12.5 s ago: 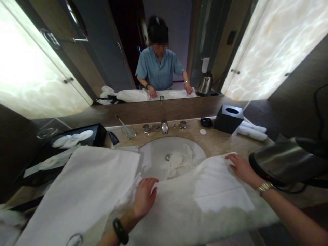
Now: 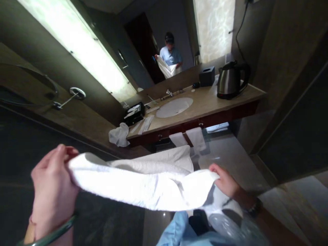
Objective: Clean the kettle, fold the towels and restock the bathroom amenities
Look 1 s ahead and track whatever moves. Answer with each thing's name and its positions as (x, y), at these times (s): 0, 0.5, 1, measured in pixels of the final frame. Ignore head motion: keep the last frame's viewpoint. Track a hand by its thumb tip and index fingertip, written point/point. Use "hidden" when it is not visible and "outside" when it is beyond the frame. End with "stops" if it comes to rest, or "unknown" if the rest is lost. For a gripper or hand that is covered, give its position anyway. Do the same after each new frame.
large white bath towel: (149, 183) (164, 183) (169, 178)
left hand: (74, 141)/(79, 149) (165, 192)/(167, 196) (161, 169)/(170, 176)
right hand: (207, 186)/(206, 182) (172, 200)/(167, 196) (177, 171)/(181, 174)

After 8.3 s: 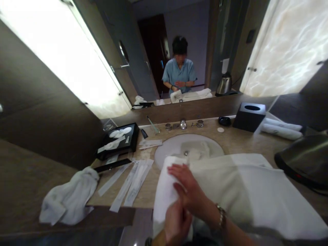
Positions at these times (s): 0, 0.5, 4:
large white bath towel: (225, 195) (219, 194) (213, 186)
left hand: (188, 218)/(189, 211) (182, 178)/(178, 171) (199, 183)/(196, 174)
right hand: (178, 178)/(172, 168) (238, 187)/(236, 173) (214, 174)/(211, 165)

